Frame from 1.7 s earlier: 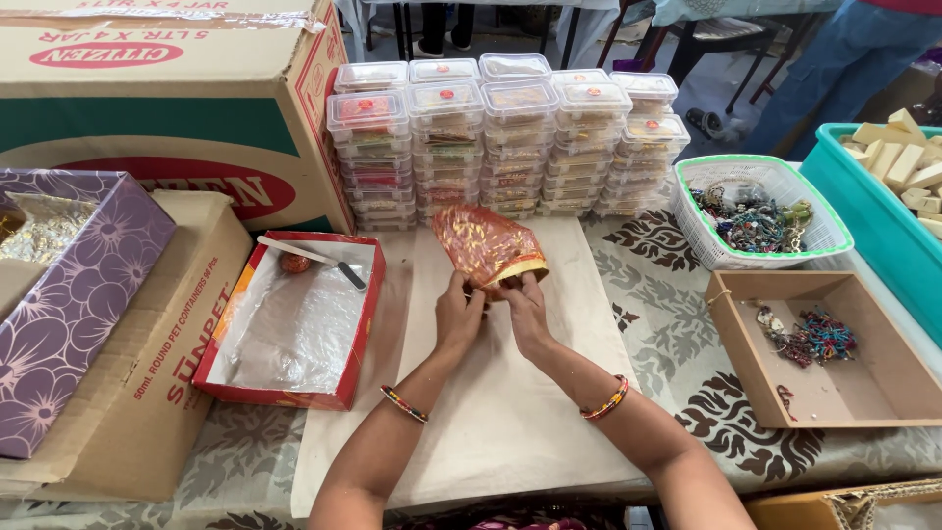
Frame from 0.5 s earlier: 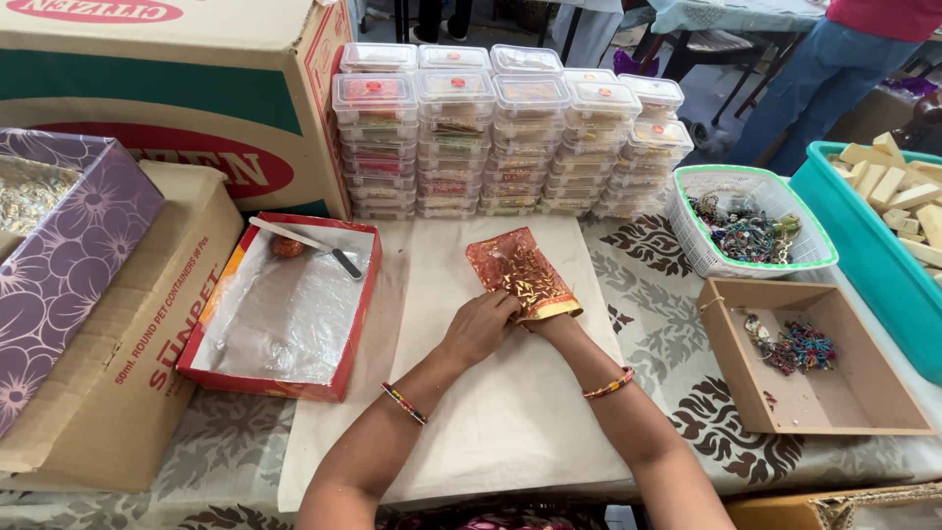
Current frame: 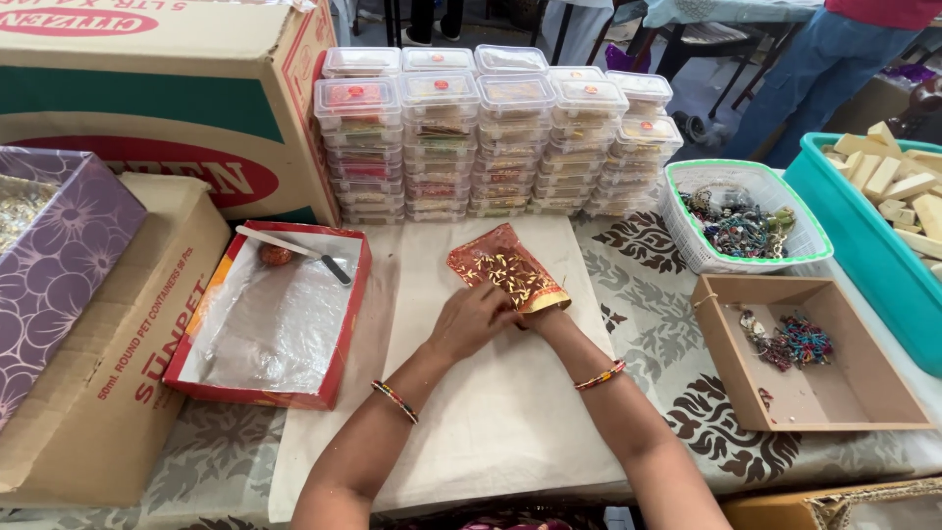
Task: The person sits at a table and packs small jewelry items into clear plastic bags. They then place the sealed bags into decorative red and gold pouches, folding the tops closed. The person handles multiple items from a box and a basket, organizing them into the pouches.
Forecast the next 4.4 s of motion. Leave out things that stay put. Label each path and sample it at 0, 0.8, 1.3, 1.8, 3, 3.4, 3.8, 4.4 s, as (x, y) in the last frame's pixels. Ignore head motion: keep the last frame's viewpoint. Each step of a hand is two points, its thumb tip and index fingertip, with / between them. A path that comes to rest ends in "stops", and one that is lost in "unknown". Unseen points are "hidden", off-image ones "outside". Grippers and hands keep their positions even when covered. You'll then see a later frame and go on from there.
red and gold pouch: (508, 271) (520, 283) (514, 284) (490, 274) (486, 274) (489, 270) (500, 278) (503, 289)
left hand: (511, 310)/(502, 301) (472, 254)/(486, 232) (480, 238)/(468, 230) (442, 248)/(437, 256) (459, 267)/(460, 254) (456, 276)/(457, 265) (461, 281)/(462, 267) (454, 279)/(459, 279)
right hand: (494, 311)/(483, 274) (481, 295)/(478, 256) (489, 291)/(490, 254) (519, 290)/(525, 257) (504, 274)/(534, 223) (536, 265)/(542, 249) (536, 266)/(535, 255) (548, 269)/(544, 266)

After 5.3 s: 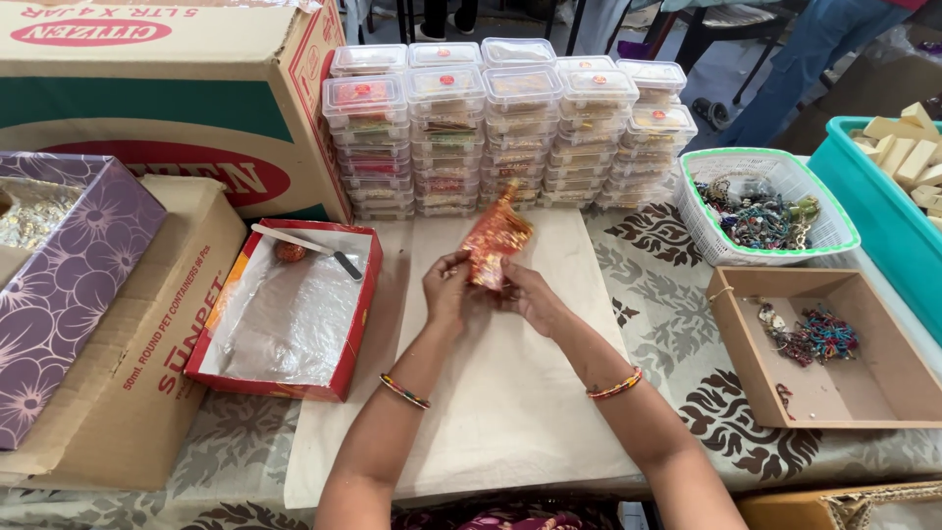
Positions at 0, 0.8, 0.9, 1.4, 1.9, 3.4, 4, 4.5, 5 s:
red and gold pouch: (496, 243) (497, 262) (499, 260) (491, 293) (497, 263) (499, 271) (503, 284) (497, 282) (483, 296)
left hand: (468, 262)/(467, 254) (488, 284)/(493, 272) (489, 285)/(493, 270) (486, 277)/(480, 258) (479, 282)/(475, 275) (495, 330)/(492, 305) (494, 299)/(493, 280) (495, 287)/(478, 248) (487, 305)/(486, 281)
right hand: (509, 259)/(494, 273) (507, 275)/(498, 266) (508, 278)/(498, 267) (507, 282)/(497, 269) (510, 281)/(504, 269) (511, 236)/(514, 209) (513, 297)/(505, 280) (517, 286)/(511, 276) (503, 301)/(493, 295)

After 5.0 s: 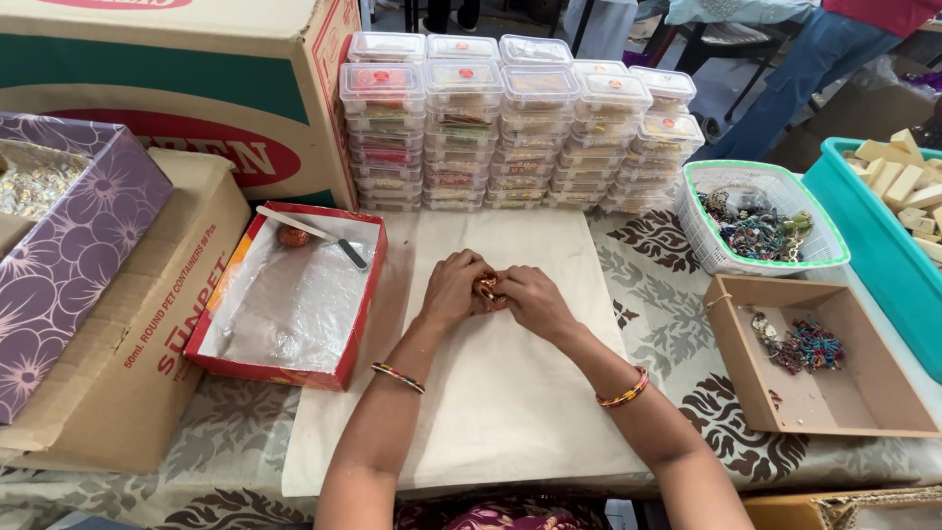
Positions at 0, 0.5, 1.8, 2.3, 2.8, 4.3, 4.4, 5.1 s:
red and gold pouch: (487, 290) (490, 282) (499, 269) (500, 261) (478, 243) (488, 273) (489, 274) (487, 281)
small clear plastic lidded box: hidden hidden hidden hidden (842, 307) (486, 276) (487, 277) (487, 284)
left hand: (490, 299)/(490, 275) (485, 302)/(485, 279) (479, 266)/(491, 265) (487, 269)/(497, 258) (470, 256)/(475, 238) (474, 281)/(464, 270) (473, 283)/(464, 274) (477, 293)/(470, 272)

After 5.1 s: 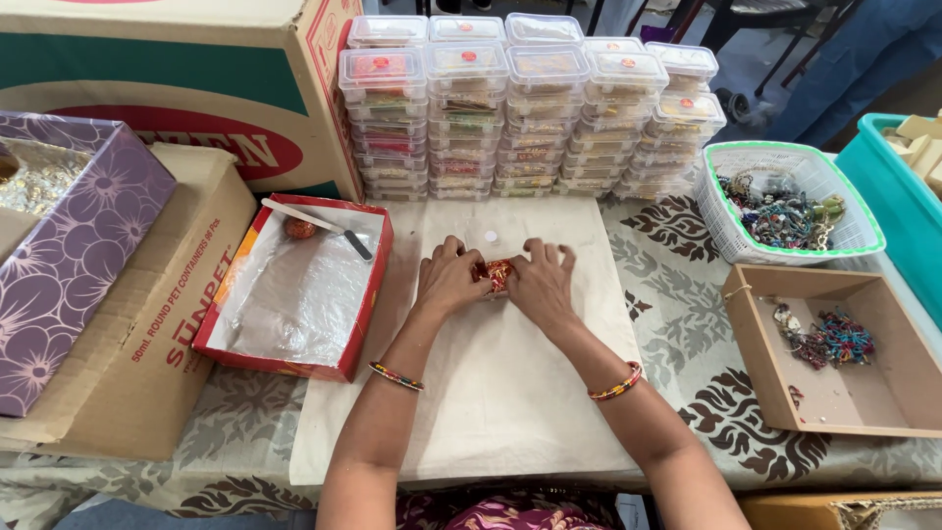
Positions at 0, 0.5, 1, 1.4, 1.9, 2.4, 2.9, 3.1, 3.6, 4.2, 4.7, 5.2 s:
red and gold pouch: (496, 274) (502, 277) (510, 291) (512, 275) (511, 277) (511, 275) hidden hidden hidden hidden hidden hidden
small clear plastic lidded box: (496, 277) (502, 277) (510, 287) (512, 274) (512, 271) (513, 271) (725, 96) (708, 85) (697, 87) stops
white basket with green rim: (789, 205) (789, 205) (789, 205) (789, 205) (789, 205) (789, 205) (789, 205) (789, 205) (789, 205) (789, 205) (797, 193) (798, 175)
tangled bunch of beaded jewelry: (780, 216) (780, 216) (780, 216) (780, 216) (780, 216) (780, 216) (780, 216) (780, 216) (780, 216) (780, 216) (803, 198) (841, 212)
left hand: (486, 287)/(478, 265) (490, 287)/(465, 207) (489, 300)/(500, 277) (495, 295)/(498, 258) (494, 272)/(499, 243) (500, 269)/(503, 239) (504, 269)/(489, 218) (503, 266)/(488, 217) (501, 271)/(489, 220) (498, 271)/(490, 231) (497, 272)/(492, 247) (496, 266)/(493, 248)
right hand: (514, 272)/(516, 261) (513, 275)/(558, 211) (537, 315)/(525, 274) (532, 287)/(527, 263) (534, 270)/(530, 246) (538, 273)/(537, 254) (758, 106)/(761, 97) (719, 105)/(736, 86) (780, 113)/(781, 97) (761, 219)/(782, 203) (716, 233)/(737, 209) (760, 179)/(781, 166)

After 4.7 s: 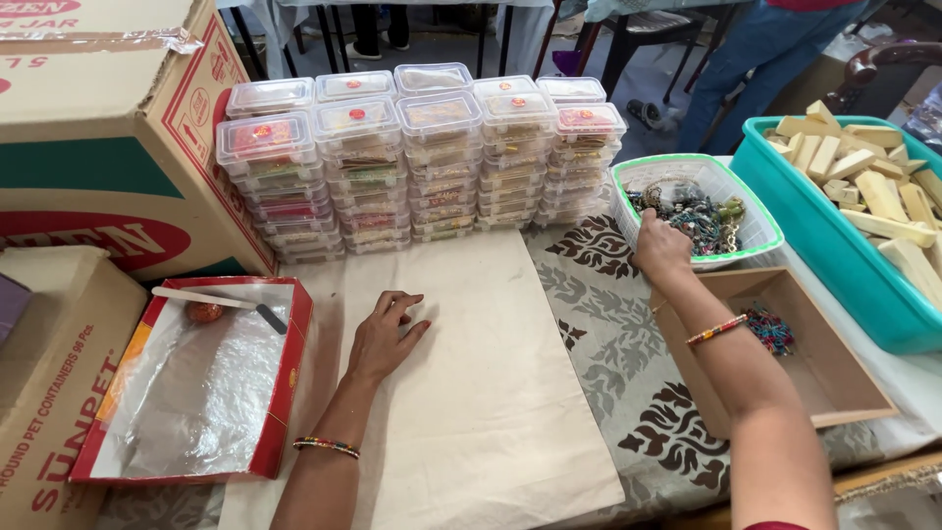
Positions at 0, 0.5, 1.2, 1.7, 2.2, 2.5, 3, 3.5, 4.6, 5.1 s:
white basket with green rim: (695, 211) (691, 196) (803, 313) (864, 165) (691, 209) stops
tangled bunch of beaded jewelry: (692, 222) (728, 233) (736, 312) (743, 373) stops
crumpled clear plastic bag of beads: hidden hidden hidden (808, 355) (808, 355) (808, 355) (796, 312) (817, 348) (834, 369) (834, 369)
cream beaded necklace: hidden hidden hidden hidden hidden hidden hidden hidden (728, 295) (764, 204)
left hand: (427, 323)/(420, 298) (426, 318)/(422, 299) (420, 323)/(416, 308) (421, 322)/(417, 308) (421, 322)/(419, 310) (424, 328)/(421, 315) stops
right hand: (638, 249)/(653, 224) (666, 196)/(682, 182) (842, 314)/(850, 309) (809, 193)/(858, 190) (668, 238)/(672, 222) (739, 373)/(723, 314) (801, 295)/(801, 264) (819, 349)/(803, 318) (731, 343)/(719, 324) (834, 152)/(834, 144)

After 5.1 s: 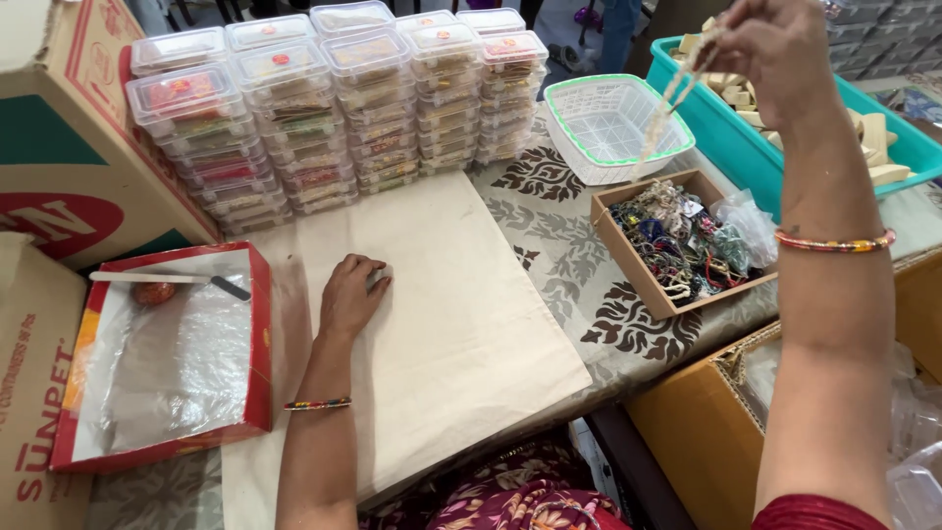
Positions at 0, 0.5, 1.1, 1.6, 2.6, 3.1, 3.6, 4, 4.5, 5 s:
cream beaded necklace: (670, 100) (404, 235) (368, 259) (371, 254) (367, 253) (377, 267) (387, 261) (393, 262) (389, 275) (387, 274)
left hand: (387, 280)/(382, 268) (380, 249)/(391, 245) (351, 245)/(363, 237) (351, 242)/(360, 222) (372, 272)/(361, 243) (383, 275)/(385, 280) (390, 270)/(381, 259) (387, 269)/(385, 259) (354, 271)/(328, 244) (180, 361)/(158, 355)
right hand: (719, 42)/(718, 34) (406, 208)/(407, 199) (382, 264)/(380, 261) (387, 253)/(391, 256) (387, 279)/(382, 271) (389, 273)/(388, 269) (391, 267)/(386, 252) (396, 269)/(388, 248) (399, 269)/(375, 262) (397, 271)/(376, 263)

